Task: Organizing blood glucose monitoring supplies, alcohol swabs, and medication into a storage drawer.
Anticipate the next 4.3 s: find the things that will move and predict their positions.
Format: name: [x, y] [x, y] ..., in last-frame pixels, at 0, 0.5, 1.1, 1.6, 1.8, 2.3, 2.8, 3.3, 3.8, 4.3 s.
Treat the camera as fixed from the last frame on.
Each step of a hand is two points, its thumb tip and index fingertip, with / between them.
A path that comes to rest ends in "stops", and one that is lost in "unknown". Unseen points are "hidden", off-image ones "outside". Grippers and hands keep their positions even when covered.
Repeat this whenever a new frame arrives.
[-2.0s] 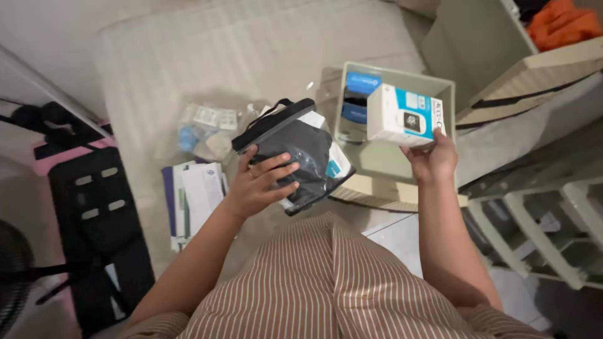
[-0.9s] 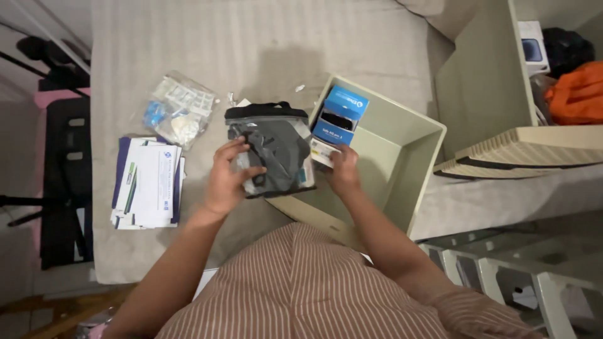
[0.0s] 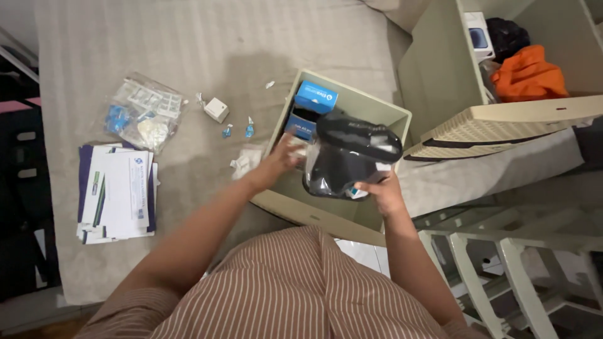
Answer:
black Accu-Chek pouch: [351, 157] [303, 176] [299, 179] [293, 172] stops
stack of envelopes and papers: [117, 193] [117, 193] [117, 193] [117, 193] [117, 193] [117, 193] [127, 189] [130, 196] [162, 164] [347, 166]
left hand: [297, 158]/[294, 129] [290, 191]/[275, 166] [293, 195]/[289, 158] [237, 178]/[233, 165] [197, 200]/[195, 189] [105, 199]/[76, 184] [98, 180]/[92, 185] [109, 204]/[113, 199] [141, 182]/[126, 163] [273, 145]/[279, 126]
right hand: [360, 190]/[371, 170] [313, 198]/[313, 180] [303, 190]/[304, 194] [268, 158]/[273, 141] [236, 172]/[237, 157] [207, 181]/[211, 158] [145, 183]/[164, 186] [120, 198]/[132, 191] [144, 178]/[152, 159] [333, 178]/[349, 160]

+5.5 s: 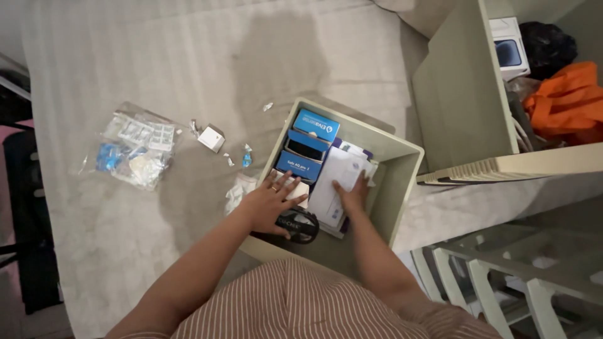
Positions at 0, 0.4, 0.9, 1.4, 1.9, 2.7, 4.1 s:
stack of envelopes and papers: [341, 186] [344, 186] [342, 190] [353, 194] stops
large clear bag of assorted medication: [135, 149] [135, 149] [135, 149] [135, 149] [135, 149] [189, 218] [153, 234]
left hand: [288, 238]/[305, 194] [288, 239]/[302, 195] [273, 213]/[264, 179] [168, 195]/[157, 180] [110, 145]/[103, 165] [189, 219]/[196, 208] [101, 257]/[116, 223]
right hand: [337, 181]/[368, 174] [347, 185]/[372, 178] [333, 179]/[355, 168] [220, 217]/[232, 192] [224, 208]/[235, 196] [201, 212]/[209, 197] [185, 273]/[195, 238]

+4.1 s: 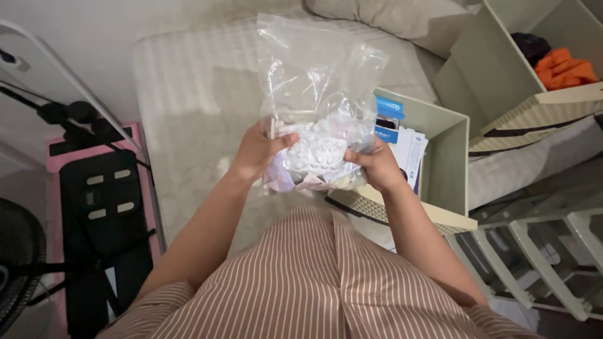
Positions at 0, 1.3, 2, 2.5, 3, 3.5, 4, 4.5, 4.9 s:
large clear bag of assorted medication: [314, 137] [268, 166] [327, 120] [305, 130] [305, 131] [304, 132] [279, 121] [338, 125] [339, 120]
left hand: [295, 138]/[294, 124] [245, 93]/[256, 102] [239, 113]/[293, 107] [276, 136]/[273, 102] [274, 137]/[272, 106] [272, 128]/[275, 107] [281, 125]/[261, 99] [303, 142]/[273, 99] [307, 139]/[294, 115]
right hand: [345, 155]/[344, 136] [327, 150]/[336, 116] [357, 132]/[368, 109] [379, 149]/[374, 148] [380, 148]/[373, 148] [383, 143]/[367, 143] [345, 153]/[373, 114] [372, 151]/[348, 143] [376, 132]/[367, 119]

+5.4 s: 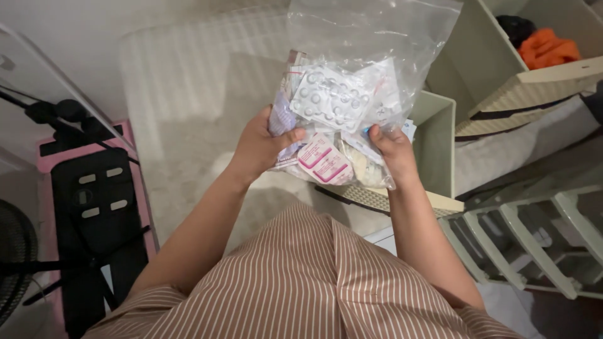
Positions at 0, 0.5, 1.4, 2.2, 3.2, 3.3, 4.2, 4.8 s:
large clear bag of assorted medication: [337, 115] [377, 113] [366, 153] [410, 143] [415, 142] [420, 142] [385, 151] [377, 159]
left hand: [303, 133]/[295, 114] [338, 138]/[328, 103] [402, 114]/[377, 108] [418, 107]/[419, 110] [411, 134]/[415, 130] [427, 131]/[434, 126] [363, 166]/[355, 138] [347, 164]/[346, 151]
right hand: [374, 127]/[368, 114] [427, 129]/[415, 110] [376, 188]/[371, 154] [426, 106]/[423, 107] [448, 138]/[441, 123] [442, 125]/[439, 121] [448, 143]/[416, 135] [382, 176]/[378, 162]

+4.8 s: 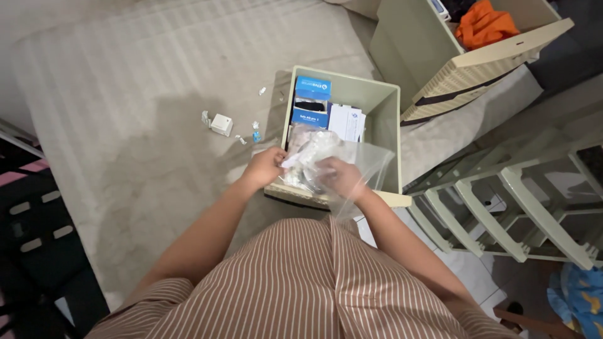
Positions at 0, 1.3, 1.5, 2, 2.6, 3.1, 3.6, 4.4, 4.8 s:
large clear bag of assorted medication: [316, 162] [314, 161] [314, 160] [311, 157] [312, 161] [315, 162] [317, 157] [197, 164] [186, 198]
left hand: [287, 171]/[285, 156] [281, 178]/[278, 158] [280, 178]/[279, 159] [281, 179]/[276, 164] [282, 175]/[280, 166] [282, 172]/[277, 166] [276, 167]/[276, 165] [186, 170]/[184, 155] [150, 168]/[164, 163]
right hand: [322, 181]/[316, 166] [332, 182]/[335, 163] [339, 180]/[336, 167] [307, 183]/[314, 163] [305, 182]/[315, 172] [354, 182]/[361, 164] [359, 154]/[377, 145] [223, 111]/[226, 101] [229, 142]/[232, 133]

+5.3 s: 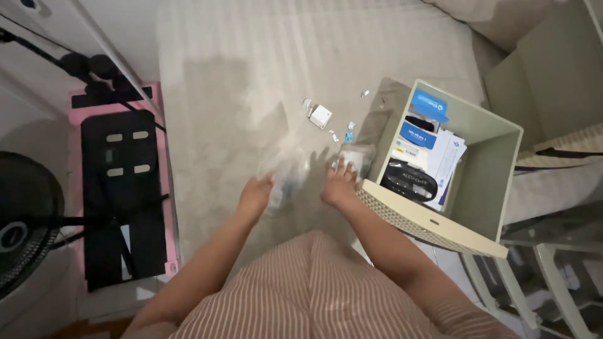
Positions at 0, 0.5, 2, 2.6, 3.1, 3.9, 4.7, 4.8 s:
large clear bag of assorted medication: [285, 181] [296, 195] [296, 195] [296, 195] [296, 195] [296, 195] [289, 195] [288, 196]
small zip bag of white packets: [352, 160] hidden [363, 158] [396, 171] [425, 181] [394, 175] [409, 179] [410, 182]
left hand: [271, 178]/[266, 179] [257, 175]/[257, 165] [325, 173]/[307, 142] [370, 145]/[397, 146] [423, 157]/[446, 160] [403, 172]/[397, 167] [340, 201]/[328, 191] [331, 201]/[324, 191]
right hand: [324, 190]/[332, 158] [337, 166]/[338, 167] [402, 157]/[384, 145] [449, 197]/[461, 170] [449, 214]/[455, 182] [417, 214]/[448, 147] [430, 185]/[431, 177] [429, 188]/[433, 179]

